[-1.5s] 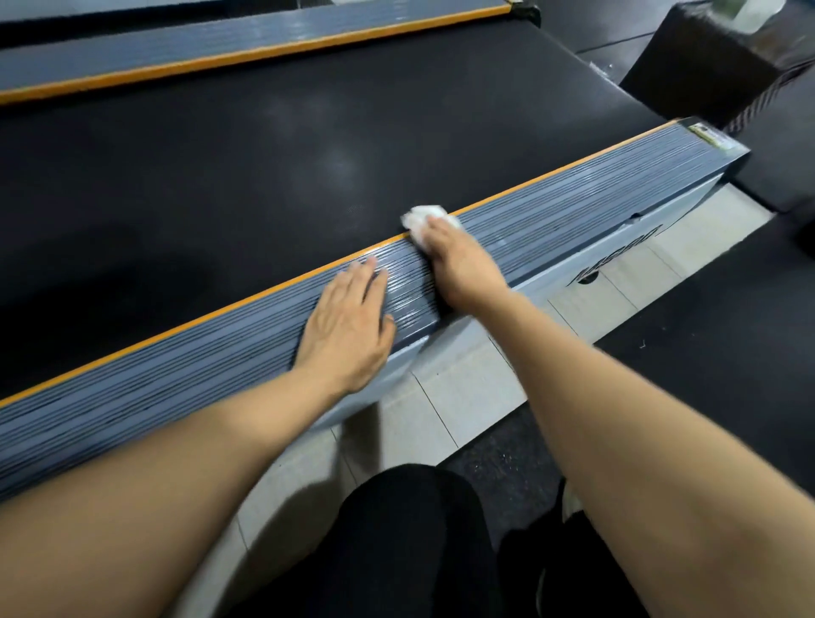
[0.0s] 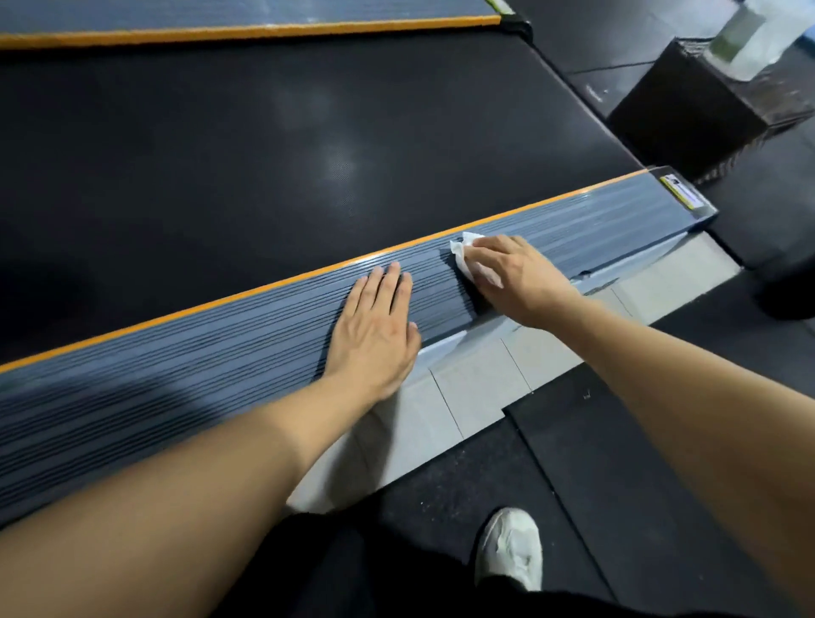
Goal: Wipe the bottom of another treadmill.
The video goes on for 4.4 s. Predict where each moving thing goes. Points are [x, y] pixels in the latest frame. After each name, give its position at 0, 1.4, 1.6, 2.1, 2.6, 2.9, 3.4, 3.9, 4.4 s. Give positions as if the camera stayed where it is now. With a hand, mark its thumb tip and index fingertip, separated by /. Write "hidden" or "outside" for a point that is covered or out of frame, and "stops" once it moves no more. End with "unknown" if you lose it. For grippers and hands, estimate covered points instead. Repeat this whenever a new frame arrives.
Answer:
white cleaning wipe: [471, 255] [516, 244] [485, 261] [562, 252] [534, 247] [525, 256] [493, 223] [548, 208] [624, 220]
left hand: [411, 317]/[402, 270] [405, 307]/[379, 262] [403, 308]/[379, 257] [406, 307]/[379, 260] [456, 309]/[460, 262] [510, 298]/[493, 254] [509, 304]/[478, 272] [516, 302]/[487, 260] [519, 298]/[490, 256]
right hand: [482, 275]/[468, 262] [521, 280]/[509, 247] [490, 301]/[482, 264] [559, 283]/[558, 251] [545, 279]/[527, 249] [540, 292]/[520, 259] [503, 242]/[480, 227] [539, 238]/[544, 204] [603, 249]/[614, 218]

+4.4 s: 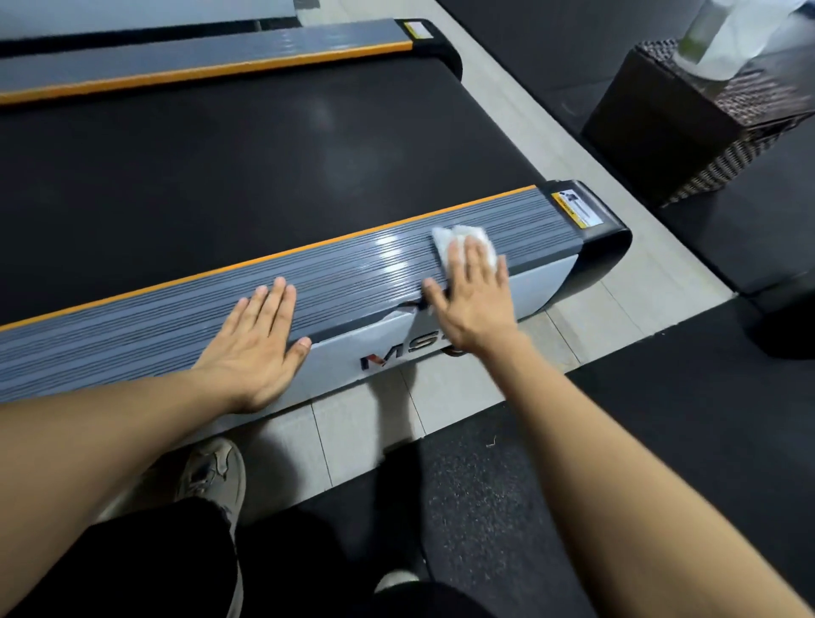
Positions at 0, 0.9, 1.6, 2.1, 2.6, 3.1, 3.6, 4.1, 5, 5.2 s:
white cleaning wipe: [461, 243] [487, 207] [522, 211] [515, 236] [588, 195] [555, 181] [585, 184] [571, 216] [595, 186] [589, 190]
left hand: [306, 333]/[287, 285] [438, 263]/[431, 223] [436, 262]/[430, 222] [435, 265]/[428, 241] [529, 222]/[539, 214] [533, 215]/[531, 205] [528, 215]/[528, 206] [530, 214]/[529, 205] [593, 217]/[587, 204] [591, 220]/[586, 207]
right hand: [429, 276]/[461, 241] [488, 234]/[483, 206] [498, 241]/[518, 215] [516, 279]/[494, 241] [603, 228]/[589, 204] [575, 210]/[547, 186] [596, 215]/[576, 197] [600, 244]/[569, 221] [616, 217]/[589, 198] [604, 210]/[583, 192]

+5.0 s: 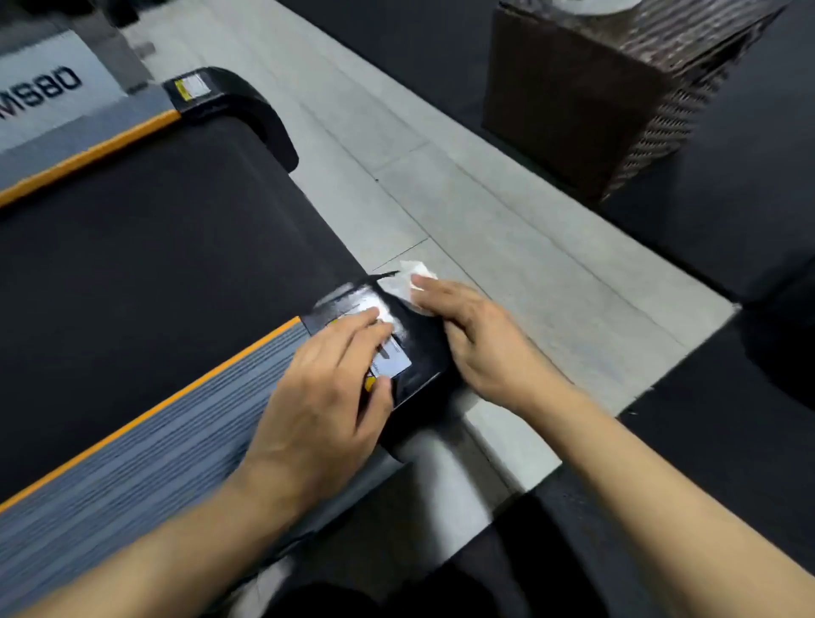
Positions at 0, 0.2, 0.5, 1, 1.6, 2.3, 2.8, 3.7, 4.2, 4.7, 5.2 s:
white cleaning wipe: [407, 283] [421, 274] [456, 303] [485, 325] [499, 386] [479, 412] [456, 431] [306, 316] [327, 328] [405, 293] [480, 334]
left hand: [378, 374]/[383, 335] [389, 370]/[391, 333] [388, 372]/[399, 331] [395, 371]/[402, 330] [388, 370]/[396, 329] [388, 371]/[393, 331] [369, 370]/[386, 333] [328, 419]/[350, 376] [325, 417]/[344, 375] [341, 406]/[354, 379] [392, 366]/[413, 322]
right hand: [453, 326]/[408, 300] [456, 296]/[414, 279] [486, 326]/[456, 305] [509, 364]/[484, 329] [495, 402]/[494, 383] [478, 421]/[486, 406] [454, 436]/[454, 418] [328, 305]/[312, 311] [364, 373]/[326, 360] [444, 329]/[393, 306] [493, 363]/[461, 344]

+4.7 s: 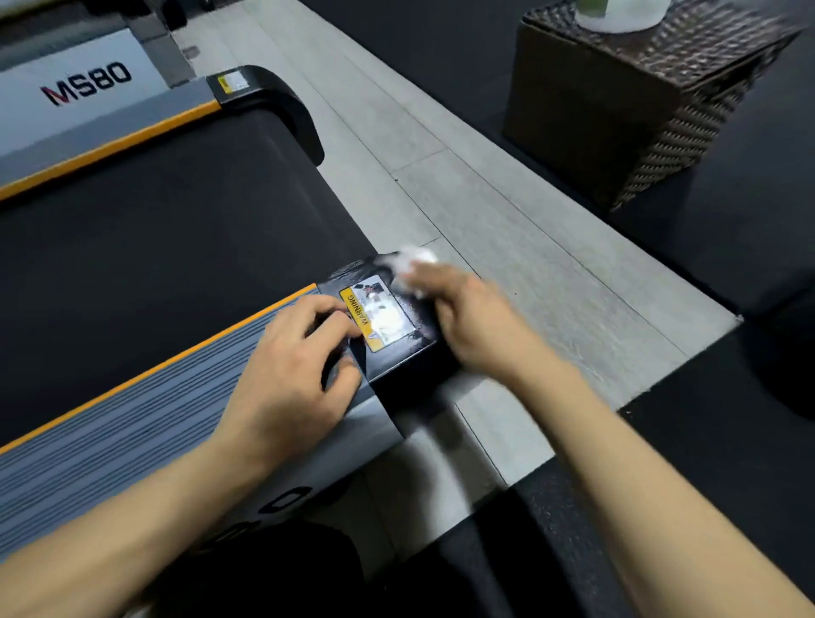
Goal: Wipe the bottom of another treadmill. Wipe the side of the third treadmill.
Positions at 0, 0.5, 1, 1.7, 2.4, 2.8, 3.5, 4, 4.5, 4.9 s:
white cleaning wipe: [411, 265] [483, 320] [470, 304] [436, 336] [586, 271] hidden hidden hidden hidden outside
left hand: [344, 358]/[358, 337] [393, 328]/[416, 292] [392, 329]/[415, 290] [392, 324]/[414, 288] [390, 326]/[406, 303] unknown
right hand: [445, 300]/[399, 277] [493, 349]/[464, 329] [486, 347]/[471, 309] [463, 361]/[450, 337] [609, 306]/[588, 278] unknown

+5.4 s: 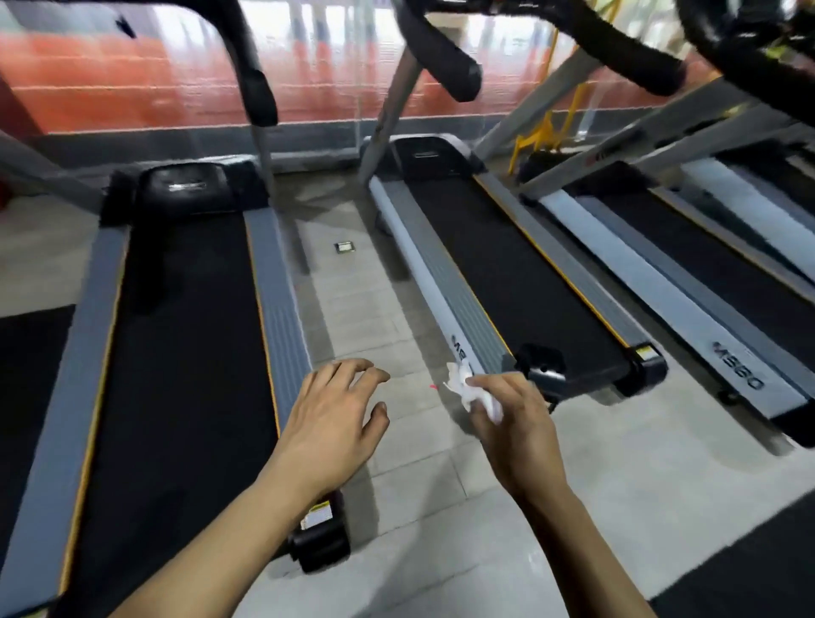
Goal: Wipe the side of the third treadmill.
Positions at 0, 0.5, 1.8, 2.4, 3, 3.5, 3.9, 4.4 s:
white cleaning wipe: [471, 389] [407, 292] [261, 315] [269, 305] [263, 264] [252, 233] [243, 210] [245, 228]
left hand: [380, 404]/[383, 381] [366, 338]/[354, 328] [278, 338]/[267, 345] [274, 321]/[264, 322] [266, 275]/[256, 276] [263, 241]/[254, 244] [263, 230]/[252, 227] [265, 230]/[253, 228]
right hand: [478, 405]/[470, 386] [414, 303]/[401, 292] [267, 313]/[259, 315] [275, 304]/[267, 304] [267, 263]/[260, 263] [256, 233]/[248, 231] [251, 207]/[247, 208] [251, 224]/[244, 228]

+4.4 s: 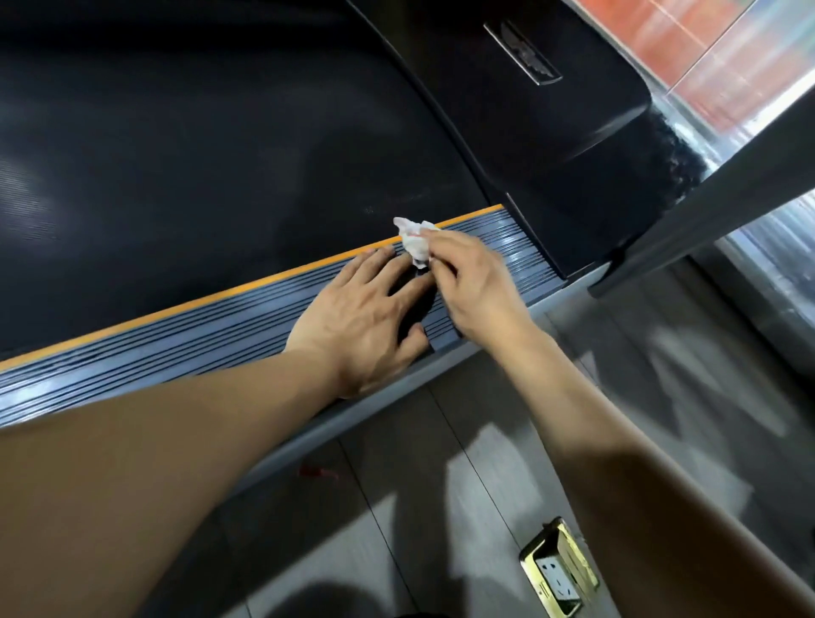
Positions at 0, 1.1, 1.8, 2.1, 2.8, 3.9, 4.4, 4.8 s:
white cleaning wipe: [415, 240] [501, 241] [498, 262] [483, 271] [365, 253] [298, 337] [233, 433] [205, 445]
left hand: [424, 323]/[428, 268] [358, 380]/[364, 303] [359, 385]/[366, 308] [329, 397]/[323, 315] [157, 505]/[157, 404] [155, 507]/[148, 403] [150, 510]/[150, 403] outside/[23, 446]
right hand: [444, 257]/[415, 236] [525, 262]/[509, 267] [510, 285]/[499, 269] [497, 298]/[479, 278] [383, 284]/[357, 260] [320, 363]/[300, 353] [237, 465]/[205, 424] [206, 478]/[189, 431]

